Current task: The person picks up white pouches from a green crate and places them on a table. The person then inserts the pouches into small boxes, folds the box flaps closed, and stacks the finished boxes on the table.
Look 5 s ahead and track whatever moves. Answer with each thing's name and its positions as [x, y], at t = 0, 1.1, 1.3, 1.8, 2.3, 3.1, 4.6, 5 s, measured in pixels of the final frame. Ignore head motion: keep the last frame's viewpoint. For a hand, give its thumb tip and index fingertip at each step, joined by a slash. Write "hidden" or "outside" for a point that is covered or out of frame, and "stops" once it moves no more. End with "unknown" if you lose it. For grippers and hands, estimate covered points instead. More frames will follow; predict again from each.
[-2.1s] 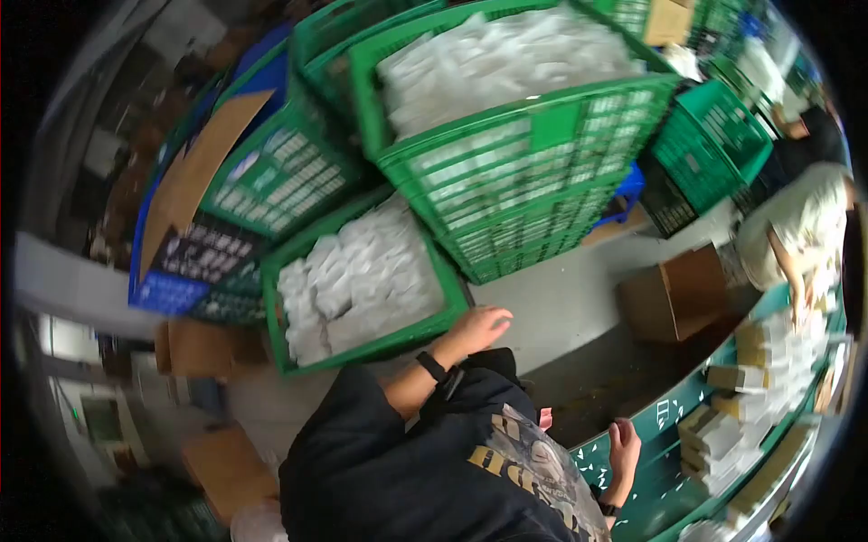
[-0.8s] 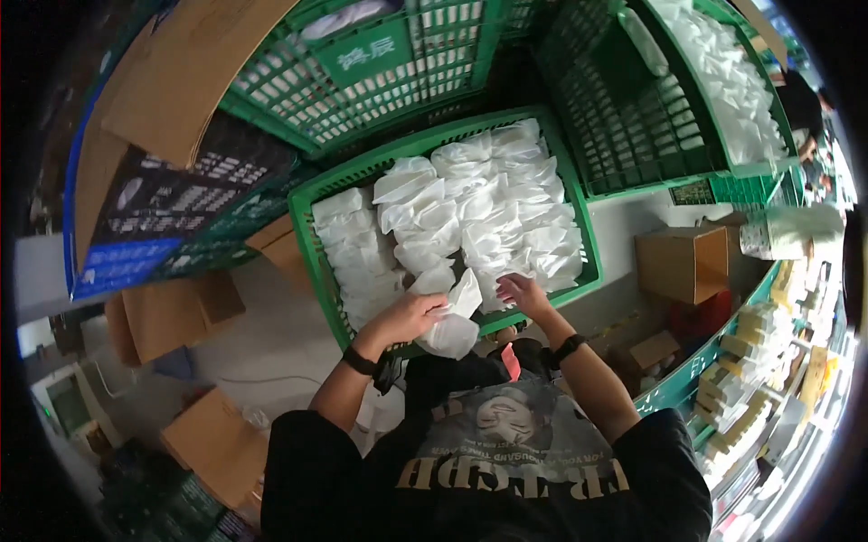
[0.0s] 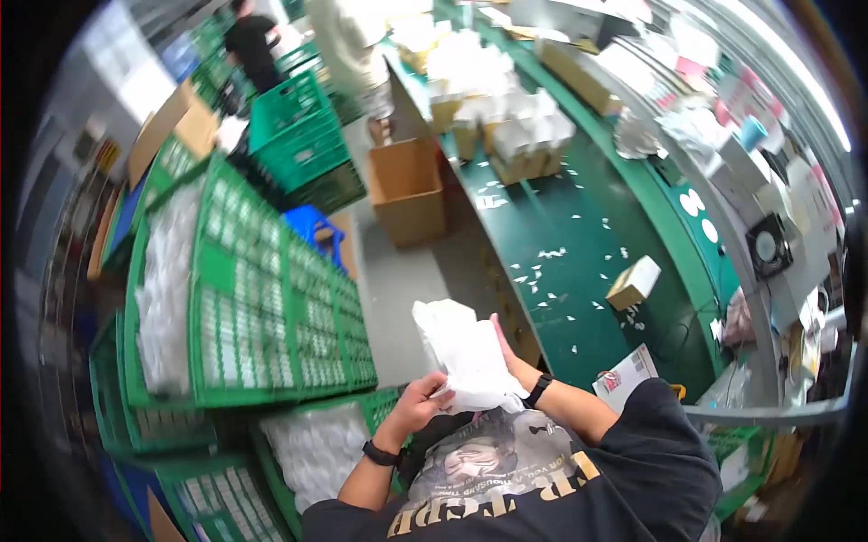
white pouch bundle: [468, 356] [617, 359] [624, 358] [641, 371] hidden hidden hidden hidden
white pouch: hidden hidden hidden hidden hidden [407, 528] [407, 532] outside
white pouch: hidden hidden hidden hidden hidden hidden [394, 535] outside
left hand: [452, 391]/[449, 392] [498, 273]/[498, 272] [459, 274]/[458, 274] [390, 383]/[391, 387] [380, 522]/[373, 524] [425, 525]/[412, 518] outside outside
right hand: [489, 315]/[450, 333] [642, 360]/[648, 367] [651, 356]/[652, 360] [676, 358]/[670, 359] [481, 370]/[480, 365] [450, 451]/[447, 441] [461, 443]/[462, 435] [452, 449]/[451, 440]

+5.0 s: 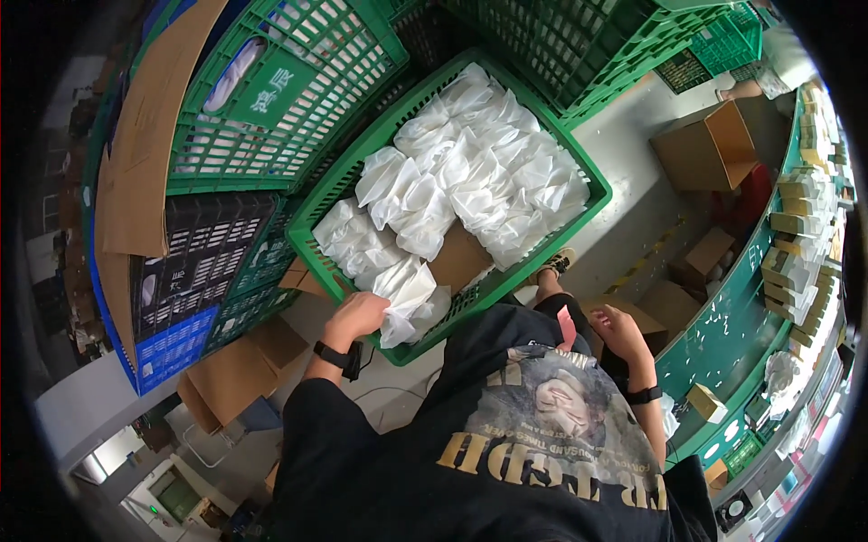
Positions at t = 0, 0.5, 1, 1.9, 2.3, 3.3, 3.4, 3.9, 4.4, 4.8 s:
white pouch: [407, 298] [496, 288] [650, 338] [669, 374] [655, 379] [704, 337] [703, 335] [707, 347] [749, 349] [713, 330]
white pouch: [403, 289] [487, 296] [663, 305] [675, 387] [661, 391] [688, 383] stops
small white and gold box: [779, 262] [779, 262] [779, 262] [779, 262] [781, 268] [755, 316] [753, 314] [765, 318] stops
left hand: [383, 313]/[381, 312] [452, 308]/[456, 309] [649, 358]/[646, 357] [678, 359]/[676, 359] [781, 283]/[786, 285] [761, 316]/[762, 317] [759, 315]/[759, 318] [770, 319]/[772, 327] [765, 336]/[767, 360] [740, 323]/[734, 333]
right hand: [594, 321]/[596, 312] [559, 280]/[555, 275] [665, 297]/[643, 282] [658, 397]/[652, 392] [655, 398]/[642, 398] [709, 356]/[697, 347] [708, 355]/[695, 346] [709, 368]/[702, 356] [732, 362]/[737, 347] [693, 345]/[695, 330]

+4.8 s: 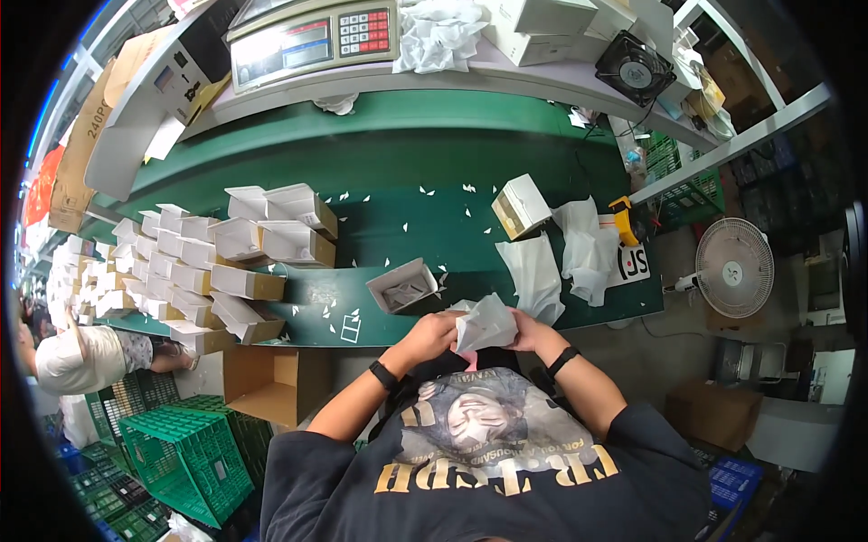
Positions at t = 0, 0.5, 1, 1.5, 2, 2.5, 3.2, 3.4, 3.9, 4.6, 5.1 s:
white pouch: [484, 327] [494, 288] [499, 288] [517, 302] [457, 318] [392, 315] [376, 286] stops
left hand: [461, 331]/[472, 320] [473, 324]/[467, 297] [464, 288]/[452, 278] [479, 319]/[470, 291] [422, 305]/[419, 296] [387, 306]/[387, 311] [404, 309]/[400, 271] [398, 299]/[395, 279] [393, 313]/[389, 295] [388, 301]/[384, 293] [371, 287]/[362, 283]
right hand: [500, 304]/[484, 314] [510, 309]/[507, 288] [504, 286]/[503, 287] [501, 311]/[501, 279] [460, 299]/[451, 274] [422, 290]/[423, 277] [430, 284]/[433, 278] [433, 289]/[433, 271] [423, 309]/[417, 283] stops

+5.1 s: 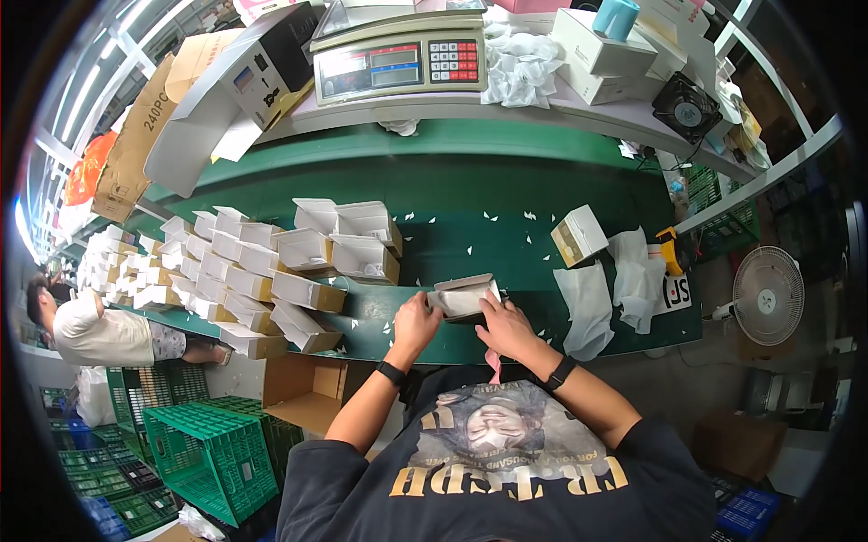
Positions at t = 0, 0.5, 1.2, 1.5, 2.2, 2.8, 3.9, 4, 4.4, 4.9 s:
left hand: [437, 304]/[427, 301] [425, 292]/[427, 286] [426, 308]/[425, 306] [436, 321]/[432, 317] [438, 330]/[431, 315] [451, 322]/[443, 307] [457, 308]/[439, 302] [457, 307]/[439, 301] [458, 306]/[438, 300] [465, 311]/[454, 302]
right hand: [480, 329]/[485, 300] [480, 332]/[483, 300] [483, 335]/[484, 303] [478, 338]/[480, 305] [492, 319]/[490, 299] [487, 304]/[483, 294] [482, 301]/[487, 281] [483, 298]/[488, 281] [481, 296]/[489, 280] [493, 297]/[491, 297]

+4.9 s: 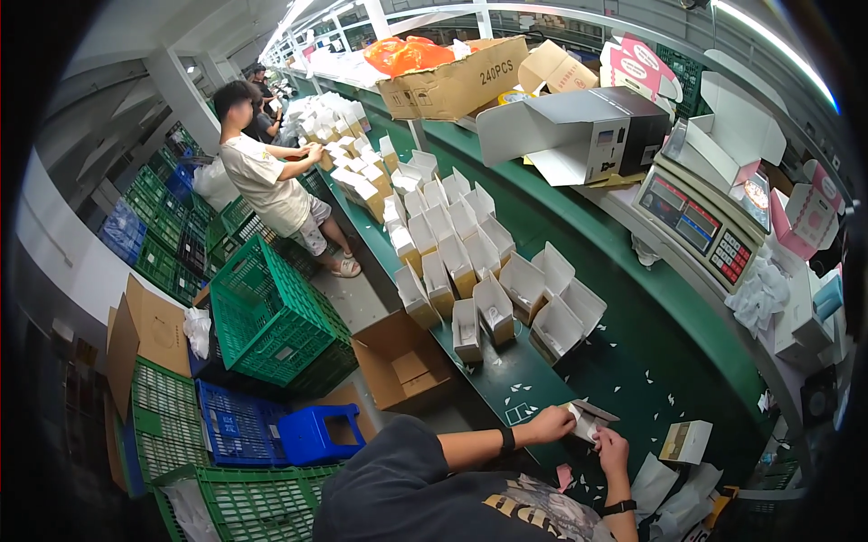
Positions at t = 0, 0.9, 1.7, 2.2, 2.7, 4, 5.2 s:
small white and gold box: [589, 421] [589, 428] [585, 423] [587, 426] [587, 435] [587, 432] [583, 390]
left hand: [577, 427]/[575, 414] [572, 429]/[579, 413] [565, 429]/[586, 414] [564, 432]/[585, 414] [571, 459]/[589, 417] [573, 446]/[593, 417] [620, 494]/[628, 472]
right hand: [601, 435]/[599, 433] [594, 443]/[602, 427] [585, 441]/[587, 422] [578, 444]/[587, 424] [582, 440]/[575, 450] [580, 482]/[577, 488] [654, 510]/[656, 511]

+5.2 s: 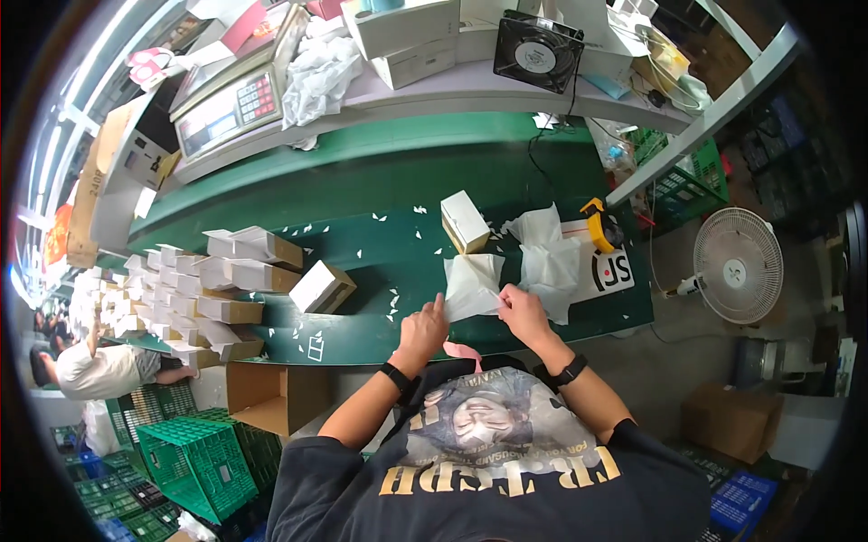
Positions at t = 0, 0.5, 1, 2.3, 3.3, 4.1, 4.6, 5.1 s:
white pouch: [472, 286] [464, 301] [456, 287] [463, 294] [489, 320] [494, 335] [449, 328] [421, 339]
small white and gold box: [321, 289] [321, 289] [321, 289] [321, 289] [365, 264] [442, 238] stops
small white and gold box: [262, 276] [262, 276] [262, 276] [262, 276] [262, 276] [264, 277] [346, 295] [354, 307]
left hand: [453, 321]/[438, 299] [423, 286]/[408, 293] [415, 273]/[407, 271] [456, 321]/[455, 290] [356, 281]/[351, 248] [278, 269]/[270, 266] [359, 306]/[367, 301] [345, 281]/[346, 275]
right hand: [499, 304]/[503, 302] [503, 272]/[501, 267] [491, 258]/[488, 256] [476, 280]/[479, 260] [499, 339]/[514, 313] [507, 349]/[521, 325] [477, 336]/[489, 306] [456, 340]/[466, 315]

